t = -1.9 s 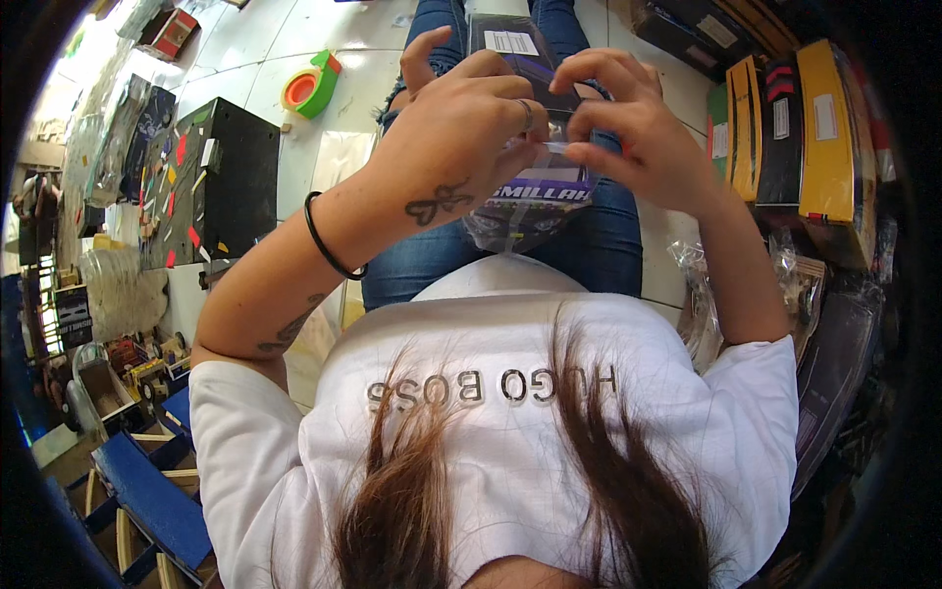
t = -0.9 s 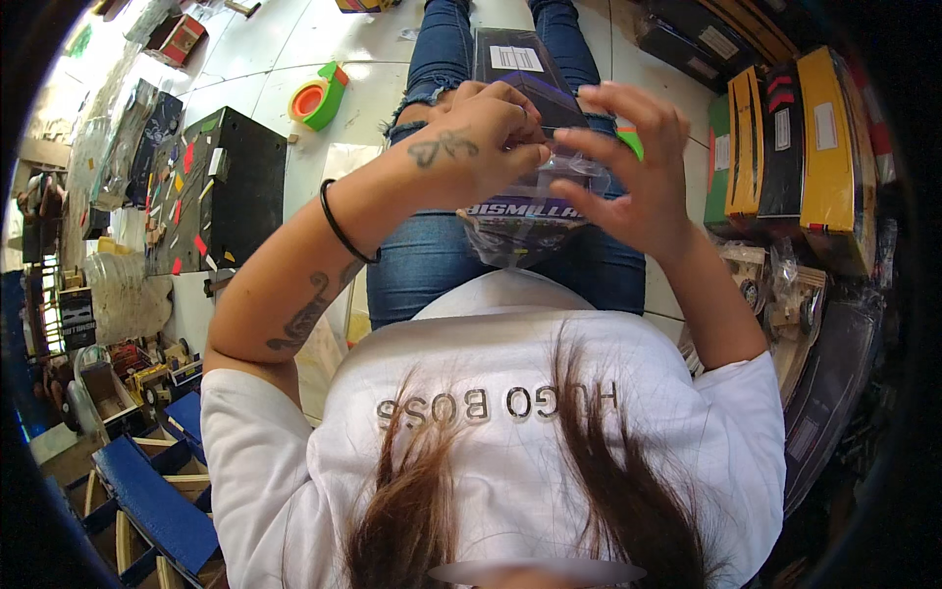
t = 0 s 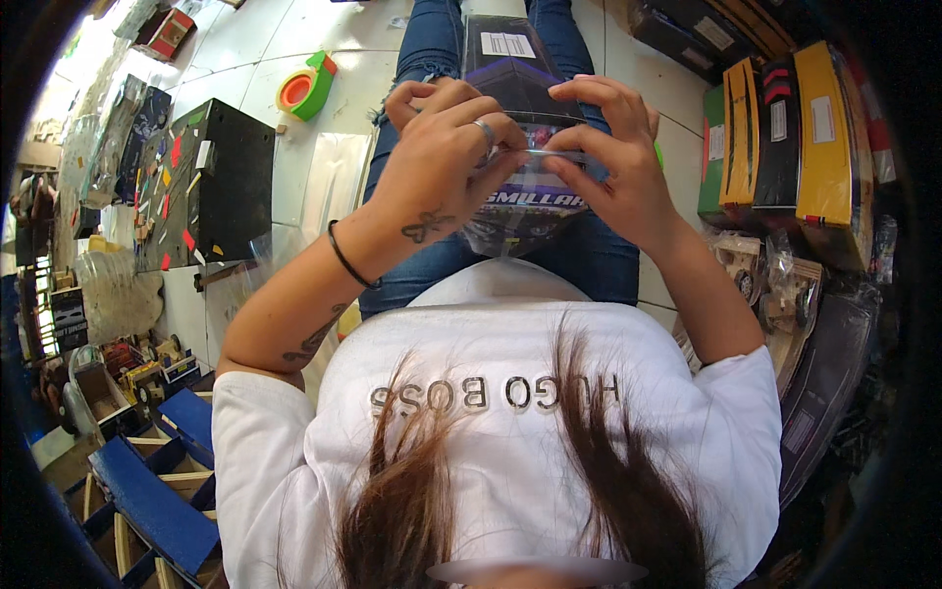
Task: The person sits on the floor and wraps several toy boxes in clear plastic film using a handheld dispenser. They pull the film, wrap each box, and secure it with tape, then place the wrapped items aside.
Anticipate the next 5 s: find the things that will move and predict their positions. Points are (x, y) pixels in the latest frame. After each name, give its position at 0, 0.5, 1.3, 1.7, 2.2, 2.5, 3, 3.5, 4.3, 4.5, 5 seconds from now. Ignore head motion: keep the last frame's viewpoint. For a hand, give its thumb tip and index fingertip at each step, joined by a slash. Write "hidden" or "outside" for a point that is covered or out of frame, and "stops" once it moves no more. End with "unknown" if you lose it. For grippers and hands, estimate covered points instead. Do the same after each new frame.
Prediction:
left hand: (506, 165)/(504, 154) (524, 160)/(520, 137) (519, 158)/(519, 149) (518, 161)/(520, 149) (530, 143)/(522, 127) (531, 137)/(517, 133) (516, 145)/(517, 140) (474, 152)/(467, 146) (524, 141)/(515, 128) (525, 139)/(513, 129) (518, 155)/(522, 143)
right hand: (559, 164)/(569, 154) (555, 161)/(562, 156) (538, 160)/(542, 147) (554, 173)/(565, 163) (562, 158)/(563, 157) (545, 159)/(551, 138) (557, 150)/(566, 141) (548, 161)/(545, 152) stops

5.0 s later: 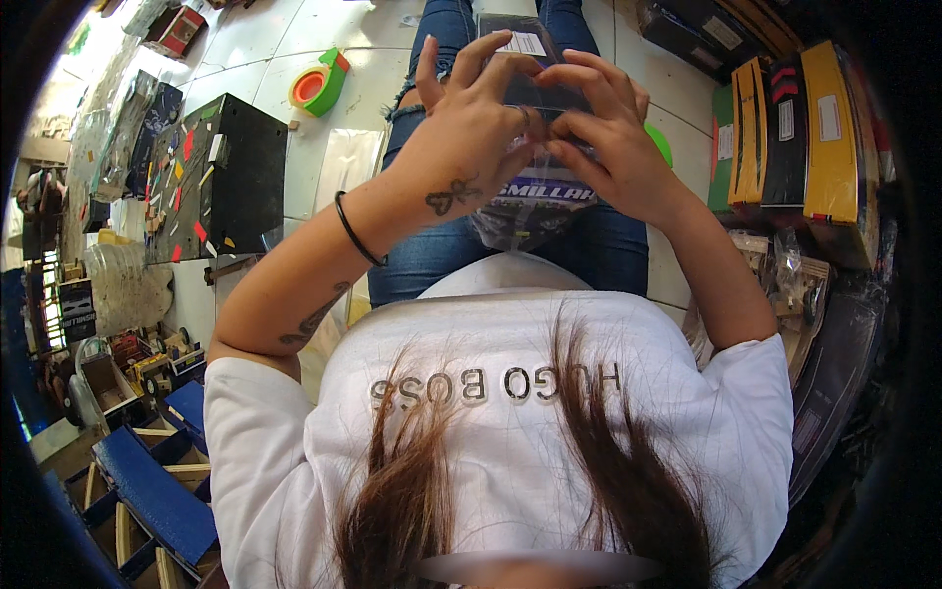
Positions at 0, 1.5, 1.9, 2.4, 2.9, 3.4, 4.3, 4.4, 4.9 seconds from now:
black toy truck in clear wrap: (528, 124) (572, 63) (562, 29) (558, 32) (550, 30) (539, 32) (555, 41) stops
green and orange tape dispenser: (658, 144) (658, 144) (690, 102) (725, 53) outside (661, 31) (682, 178) (679, 206) (666, 188)
left hand: (531, 150)/(535, 138) (595, 124)/(593, 71) (621, 122)/(615, 79) (623, 123)/(628, 74) (625, 110)/(619, 83) (620, 114)/(613, 88) (607, 121)/(610, 85) (605, 122)/(612, 82) (594, 129)/(626, 112)
right hand: (554, 152)/(559, 145) (663, 40)/(604, 34) (642, 173)/(649, 142) (752, 66)/(744, 20) outside (687, 13)/outside (693, 206)/(712, 151) (690, 238)/(708, 182) (678, 188)/(679, 146)

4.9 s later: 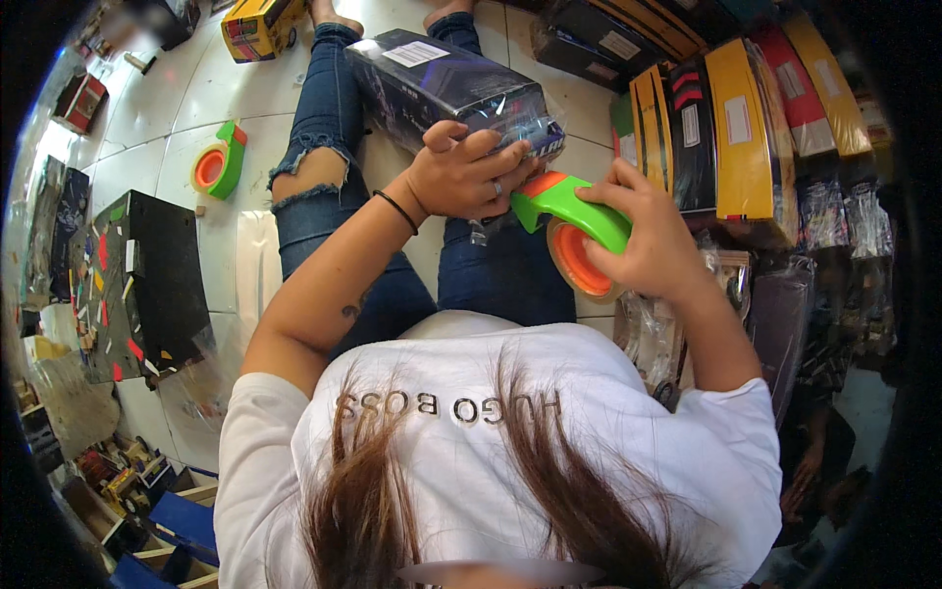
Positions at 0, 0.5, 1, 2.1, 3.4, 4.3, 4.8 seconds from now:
black toy truck in clear wrap: (456, 106) (462, 100) (486, 93) (563, 72) (495, 64) (817, 373) (776, 367)
green and orange tape dispenser: (580, 233) (624, 197) (570, 206) (583, 207) stops
left hand: (503, 187)/(534, 166) (489, 187)/(520, 171) (418, 174)/(493, 65) (353, 170)/(338, 44) (286, 129)/(300, 104) (868, 312)/(850, 322) (853, 308)/(816, 275)
right hand: (595, 240)/(591, 196) (629, 205)/(637, 175) (565, 176)/(582, 155) (585, 182)/(612, 153) (567, 241)/(543, 108) (828, 487)/(825, 470) (805, 472)/(796, 447)

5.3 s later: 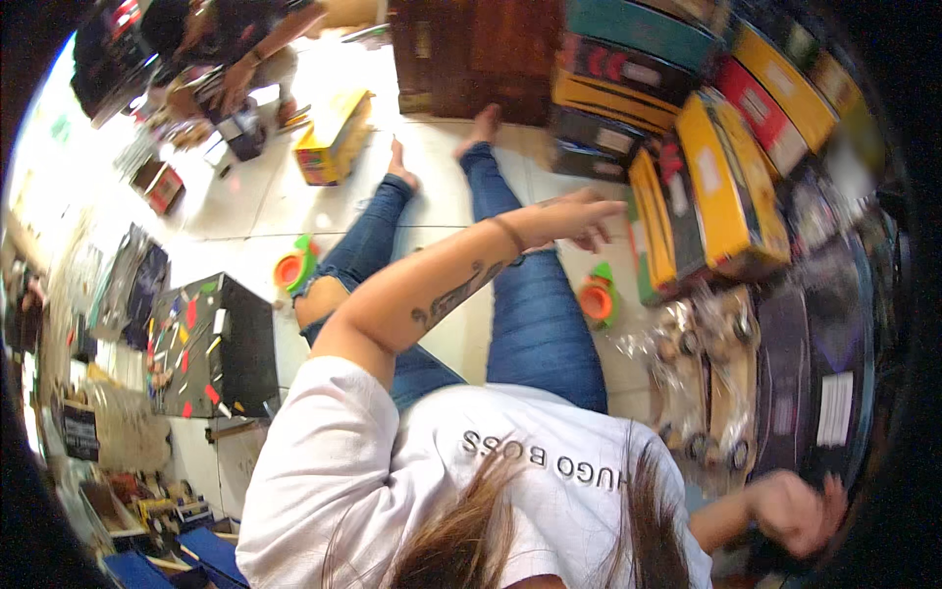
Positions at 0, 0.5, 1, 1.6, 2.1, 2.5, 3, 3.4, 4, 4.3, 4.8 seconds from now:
yellow toy truck: (333, 137) (329, 132) (364, 121) (493, 207) (470, 211) stops
clear plastic bag: hidden hidden hidden (304, 410) (304, 410) (286, 422) (250, 439) (206, 415) (334, 393) (338, 362) (354, 365)
left hand: (619, 205)/(607, 210) (311, 140)/(282, 135) (358, 158)/(323, 149) (489, 283)/(435, 224) (340, 372)/(297, 372) (285, 400)/(292, 399) (184, 391)/(214, 371) (94, 494)/(98, 484) (279, 348)/(293, 354) (265, 346)/(285, 359) (231, 396)/(140, 347)
right hand: (810, 509)/(838, 481) (379, 142)/(386, 159) (371, 135)/(353, 136) (556, 175)/(539, 172) (590, 170)/(579, 166) (614, 201)/(601, 177) (301, 352)/(291, 267) (310, 315)/(293, 328) (350, 356)/(374, 351) (391, 319)/(402, 323) (360, 318)/(348, 306)

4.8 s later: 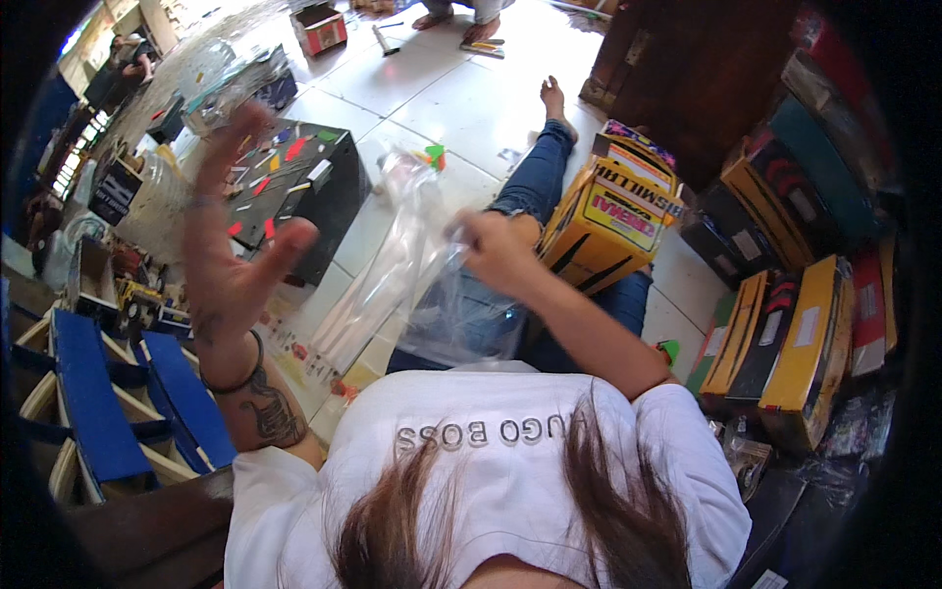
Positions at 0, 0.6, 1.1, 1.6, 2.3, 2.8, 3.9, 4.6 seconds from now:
clear plastic bag: (427, 280) (424, 276) (417, 269) (385, 264) (385, 264) (385, 264) (384, 268) (426, 265)
left hand: (307, 229)/(243, 130) (410, 482)/(203, 577) (369, 491)/(186, 549) (346, 435)/(54, 421) (391, 216)/outside (330, 158)/(300, 118) (451, 295)/(436, 277) (420, 250)/(415, 262)
right hand: (458, 244)/(454, 227) (455, 278)/(455, 266) (458, 289)/(454, 269) (574, 374)/(556, 266) (642, 30)/(657, 14) unknown

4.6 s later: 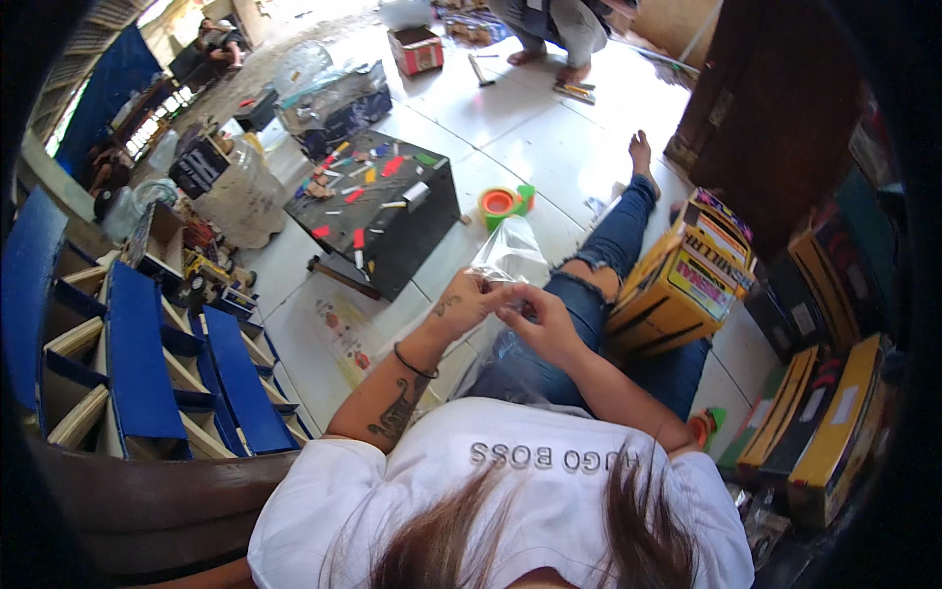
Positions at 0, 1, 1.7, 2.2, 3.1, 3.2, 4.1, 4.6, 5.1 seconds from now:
yellow toy truck: (683, 277) (683, 277) (683, 277) (683, 277) (683, 277) (683, 277) (685, 275) (636, 210) (658, 277)
clear plastic bag: (508, 302) (778, 100) (717, 177) (723, 154) (757, 320) (758, 312) (691, 278) (603, 207) (617, 275)
left hand: (509, 288)/(501, 298) (712, 97)/(701, 89) (692, 114)/(686, 105) (659, 195)/(653, 191) (597, 280)/(599, 272) (618, 259)/(615, 258) (601, 276)/(585, 258) (601, 322)/(604, 299) (508, 200)/(487, 133)
right hand: (506, 314)/(509, 295) (791, 172)/(805, 176) (758, 185)/(762, 187) (726, 229)/(725, 224) (706, 350)/(702, 343) (718, 337)/(708, 331) (681, 315)/(667, 315) (629, 258)/(656, 270) (682, 284)/(712, 279)

